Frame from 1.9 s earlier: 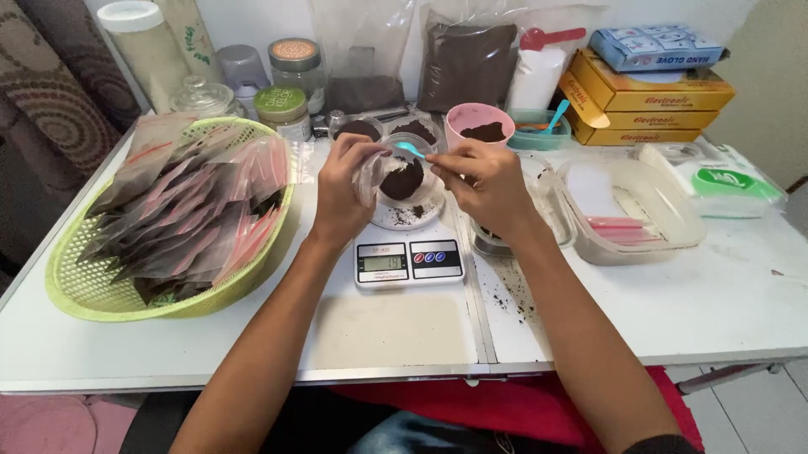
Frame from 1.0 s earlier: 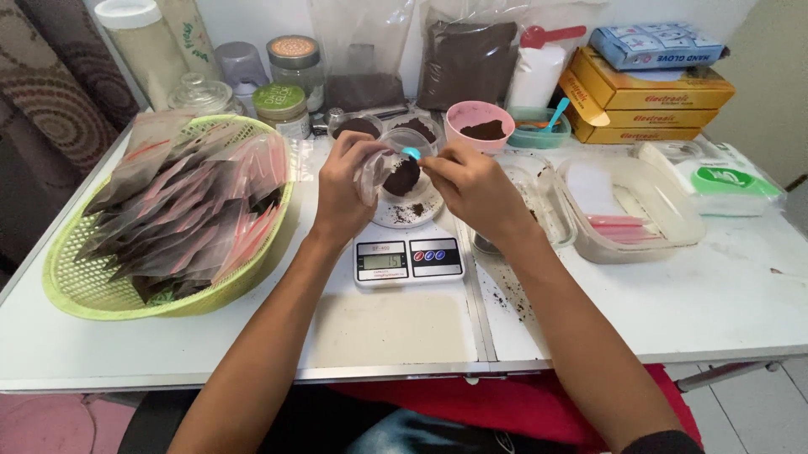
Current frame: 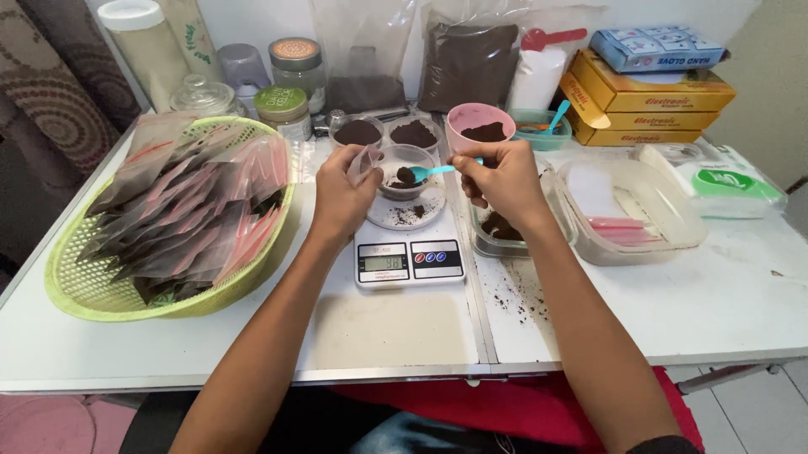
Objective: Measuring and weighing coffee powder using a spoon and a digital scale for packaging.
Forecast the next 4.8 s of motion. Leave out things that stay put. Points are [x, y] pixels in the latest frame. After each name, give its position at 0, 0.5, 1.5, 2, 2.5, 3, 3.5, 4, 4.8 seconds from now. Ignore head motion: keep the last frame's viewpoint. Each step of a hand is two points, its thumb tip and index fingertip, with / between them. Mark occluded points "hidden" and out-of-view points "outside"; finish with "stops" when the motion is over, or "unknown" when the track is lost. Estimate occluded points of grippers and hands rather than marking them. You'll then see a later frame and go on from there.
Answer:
teal plastic measuring spoon: [436, 170] [434, 156] [392, 152] [354, 132] [424, 155] [405, 166] [404, 177] [412, 167] [414, 156]
clear plastic cup: [403, 172] [404, 172] [400, 172] [402, 174] [402, 174] [405, 172] [402, 156] stops
left hand: [378, 170]/[378, 154] [387, 175]/[374, 158] [394, 180]/[378, 156] [377, 156]/[366, 153] [371, 171]/[367, 157] [376, 165]/[372, 151] [369, 157]/[364, 149] [369, 153]/[363, 146] [376, 156]/[371, 146]
right hand: [457, 162]/[450, 161] [466, 147]/[459, 145] [393, 141]/[386, 140] [345, 108]/[355, 126] [443, 154]/[435, 150] [426, 176]/[418, 166] [417, 177]/[413, 169] [436, 168]/[431, 159] [430, 174]/[424, 162]

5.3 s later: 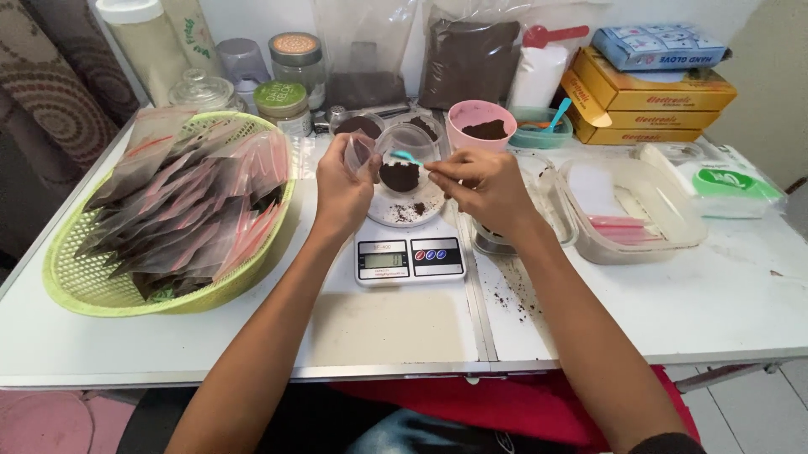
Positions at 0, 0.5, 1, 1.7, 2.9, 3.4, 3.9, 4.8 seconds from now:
teal plastic measuring spoon: [413, 160] [408, 171] [415, 161] [417, 170] [426, 160] [425, 162] [425, 179] [419, 177]
right hand: [434, 178]/[426, 166] [424, 185]/[419, 181] [435, 176]/[428, 167] [439, 184]/[432, 171] [439, 172]/[433, 171] [437, 172]/[432, 170] [435, 183]/[429, 188] [437, 182]/[429, 172]

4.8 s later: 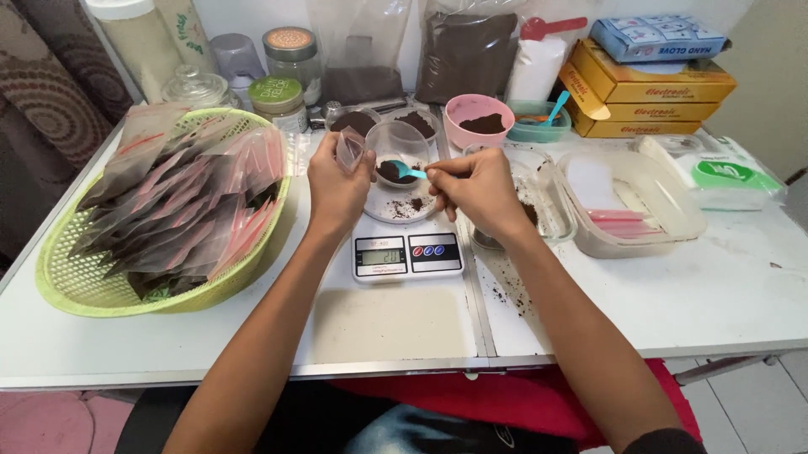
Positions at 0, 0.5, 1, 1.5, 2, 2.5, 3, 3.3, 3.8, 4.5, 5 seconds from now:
teal plastic measuring spoon: [415, 173] [425, 155] [406, 154] [385, 171] [432, 152] [405, 170] [404, 170] [396, 158] [400, 180] [401, 171] [412, 158]
small clear zip bag: [350, 150] [355, 157] [364, 161] [373, 167] [354, 158] [361, 156] [359, 154] stops
left hand: [370, 154]/[365, 143] [374, 166]/[365, 151] [382, 167]/[371, 148] [385, 173]/[381, 156] [373, 170]/[364, 154] [380, 159]/[377, 145] [378, 156]/[374, 146] [378, 156]/[375, 145] [371, 153]/[370, 143] stops
right hand: [433, 177]/[425, 167] [450, 159]/[445, 151] [436, 154]/[431, 147] [402, 183]/[396, 169] [445, 154]/[439, 144] [425, 179]/[419, 176] [418, 181]/[412, 179] [417, 181]/[407, 176] [410, 199]/[405, 194] [415, 184]/[411, 177] [426, 172]/[420, 167]

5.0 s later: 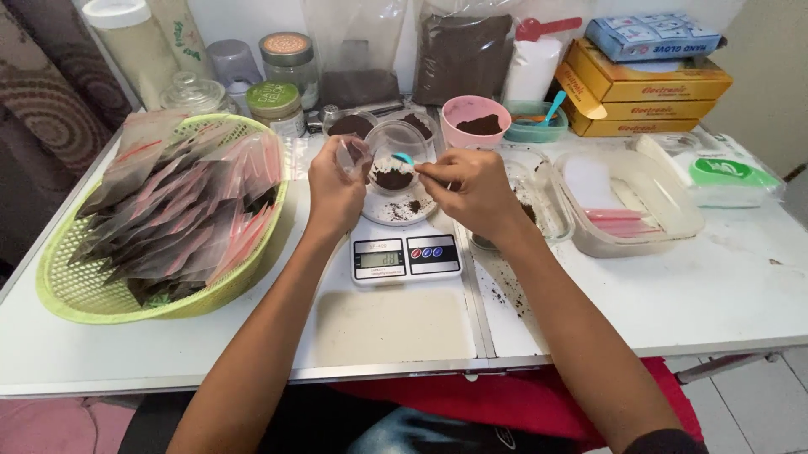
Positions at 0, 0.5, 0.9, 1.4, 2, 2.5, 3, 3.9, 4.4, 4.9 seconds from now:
teal plastic measuring spoon: [408, 160] [418, 172] [417, 180] [417, 179] [415, 176] [412, 177] [424, 164] [395, 166] [421, 144] [410, 151]
small clear zip bag: [351, 156] [356, 157] [365, 162] [365, 162] [354, 161] [351, 159] [348, 162] [377, 168] [358, 164] [353, 161]
left hand: [367, 158]/[365, 147] [369, 157]/[370, 147] [370, 160]/[373, 148] [368, 163]/[375, 148] [361, 166]/[359, 153] [364, 160]/[362, 151] [367, 170]/[355, 162] [397, 177]/[382, 155] [369, 174]/[356, 157] [370, 171]/[366, 155]
right hand: [423, 174]/[416, 170] [420, 181]/[417, 181] [421, 184]/[413, 181] [421, 182]/[418, 183] [428, 182]/[421, 179] [425, 178]/[420, 173] [448, 159]/[440, 157] [403, 177]/[399, 164] [440, 141]/[433, 136] [424, 165]/[418, 154]

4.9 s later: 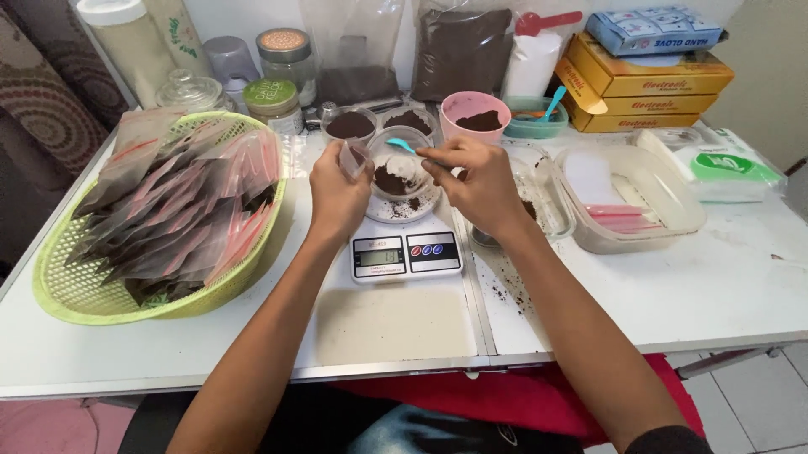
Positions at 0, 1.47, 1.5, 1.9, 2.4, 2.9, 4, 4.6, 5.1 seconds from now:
teal plastic measuring spoon: [409, 148] [411, 148] [407, 159] [411, 161] [416, 153] [421, 158] [426, 150] [409, 171] [405, 171]
clear plastic cup: [399, 161] [399, 145] [399, 145] [399, 138] [397, 136] [400, 136] [398, 139] [390, 143] [392, 148]
left hand: [369, 168]/[365, 153] [377, 154]/[372, 151] [376, 154]/[371, 151] [372, 150]/[367, 149] [370, 148]/[364, 146] [373, 149]/[367, 147] [375, 150]/[369, 146] [362, 158]/[364, 146] [371, 152]/[365, 147]
right hand: [424, 162]/[418, 151] [423, 166]/[416, 161] [421, 170]/[415, 165] [427, 160]/[423, 149] [434, 154]/[431, 144] [442, 154]/[436, 145] [429, 157]/[428, 152] [428, 178]/[417, 169] [427, 173]/[420, 165]

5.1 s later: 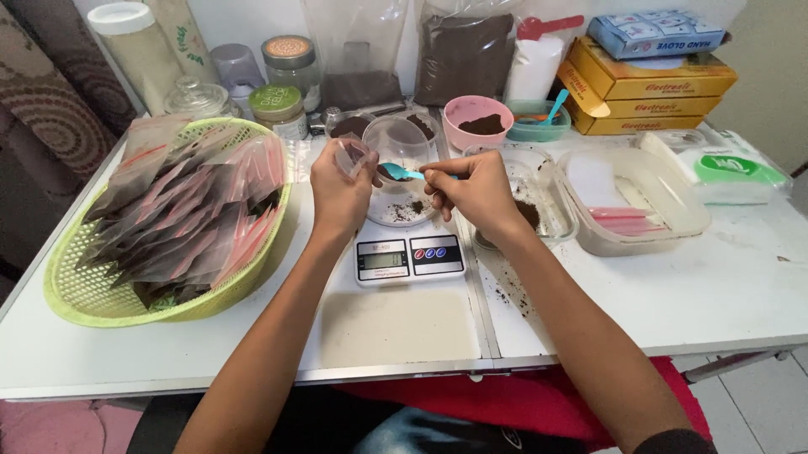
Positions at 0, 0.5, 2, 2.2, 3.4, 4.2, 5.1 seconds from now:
teal plastic measuring spoon: [408, 174] [422, 165] [424, 144] [424, 166] [405, 168] [422, 150] [405, 180]
clear plastic cup: [395, 151] [400, 171] [401, 173] [400, 172] [407, 153] [402, 148] [397, 154]
left hand: [374, 155]/[369, 150] [372, 166]/[368, 162] [375, 169]/[365, 152] [371, 172]/[361, 160] [379, 157]/[373, 153] [379, 159]/[374, 153] [371, 161]/[372, 150]
right hand: [430, 176]/[423, 167] [450, 164]/[442, 156] [447, 137]/[438, 133] [436, 163]/[432, 156] [426, 180]/[416, 172] [424, 165]/[423, 165] [426, 185]/[420, 173]

